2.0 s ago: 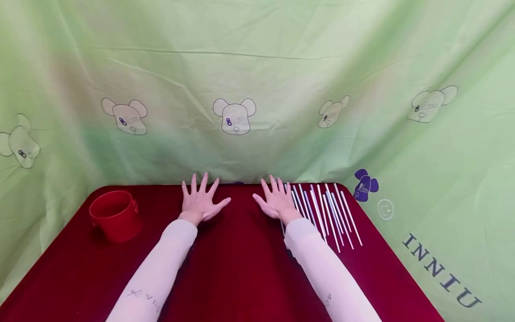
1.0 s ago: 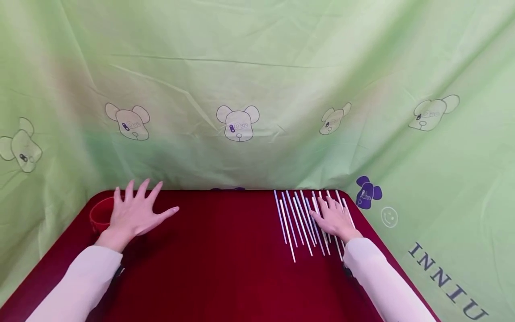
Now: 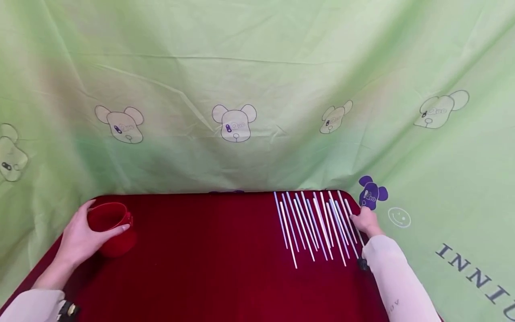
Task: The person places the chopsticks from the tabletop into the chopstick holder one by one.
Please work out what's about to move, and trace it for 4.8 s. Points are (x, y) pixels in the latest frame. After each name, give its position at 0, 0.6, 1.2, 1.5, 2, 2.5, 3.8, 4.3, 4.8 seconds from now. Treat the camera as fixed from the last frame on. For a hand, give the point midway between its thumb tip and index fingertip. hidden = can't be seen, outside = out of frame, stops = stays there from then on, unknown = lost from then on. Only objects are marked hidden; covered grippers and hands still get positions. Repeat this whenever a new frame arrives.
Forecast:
red chopstick holder cup: (112, 229) (110, 231) (120, 222) (148, 219) (201, 216) (235, 222) stops
pale green chopstick: (356, 225) (354, 227) (355, 219) (345, 212) (318, 199) (297, 192) (256, 184) (253, 187) (252, 190)
left hand: (110, 212) (110, 219) (122, 212) (150, 208) (205, 207) (240, 214) (236, 210) (236, 210) (235, 214)
right hand: (364, 215) (362, 221) (365, 211) (354, 202) (328, 190) (306, 182) (264, 176) (259, 182) (257, 184)

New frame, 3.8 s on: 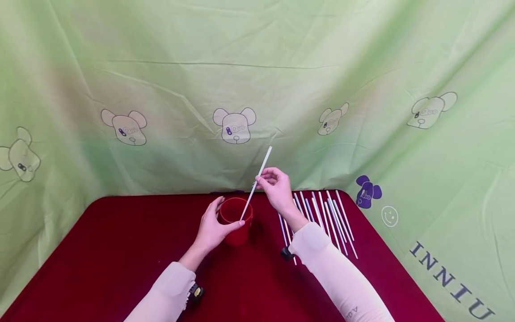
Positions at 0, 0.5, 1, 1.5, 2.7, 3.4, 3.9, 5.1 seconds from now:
pale green chopstick: (256, 183) (253, 187) (251, 190) (248, 192) (243, 194) (233, 196) stops
right hand: (263, 177) (258, 182) (256, 184) (253, 188) (247, 192) (255, 195) (294, 194) (350, 209)

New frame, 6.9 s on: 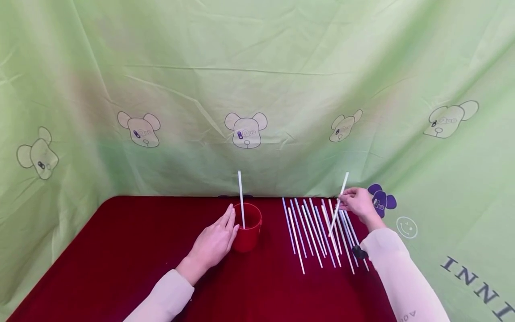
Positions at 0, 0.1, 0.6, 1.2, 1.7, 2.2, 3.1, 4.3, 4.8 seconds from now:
pale green chopstick: (339, 204) (332, 201) (304, 181) (275, 184) (259, 196) (251, 199) stops
right hand: (346, 197) (340, 194) (312, 174) (282, 175) (262, 194) (255, 200) (274, 197) (353, 215) (365, 226)

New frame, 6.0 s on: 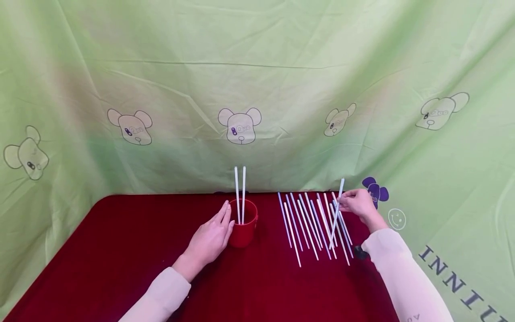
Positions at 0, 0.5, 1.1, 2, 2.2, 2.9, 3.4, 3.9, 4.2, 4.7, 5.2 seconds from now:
light blue chopstick: (336, 214) (313, 191) (280, 175) (252, 196) (249, 196) (244, 197) stops
right hand: (345, 199) (325, 179) (291, 166) (257, 195) (254, 194) (274, 193) (316, 193) (342, 205) (349, 211) (354, 216) (356, 219)

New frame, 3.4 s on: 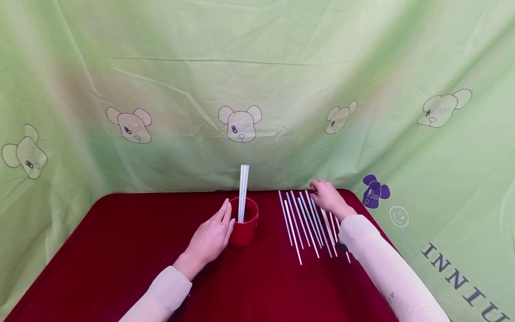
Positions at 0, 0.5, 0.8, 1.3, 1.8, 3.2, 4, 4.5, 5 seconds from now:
cream chopstick: (343, 217) (343, 217) (343, 217) (344, 213) (349, 220) (317, 187) (291, 175) (275, 175) (264, 181)
right hand: (317, 191) (343, 203) (350, 210) (355, 214) (357, 217) (327, 175) (301, 162) (283, 163) (271, 170)

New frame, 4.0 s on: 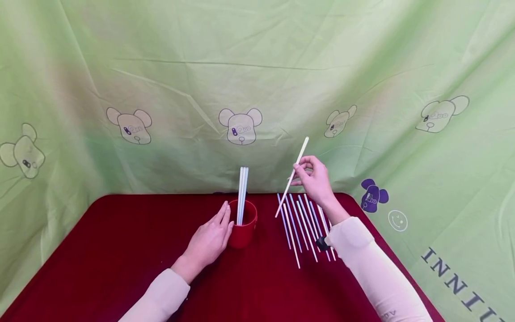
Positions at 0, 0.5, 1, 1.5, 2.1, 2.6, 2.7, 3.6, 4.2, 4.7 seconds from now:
cream chopstick: (291, 177) (275, 177) (264, 183) (258, 189) (248, 197) stops
right hand: (301, 165) (283, 165) (271, 173) (264, 182) (253, 196) (261, 190) (262, 190) (302, 194) (339, 206) (347, 216)

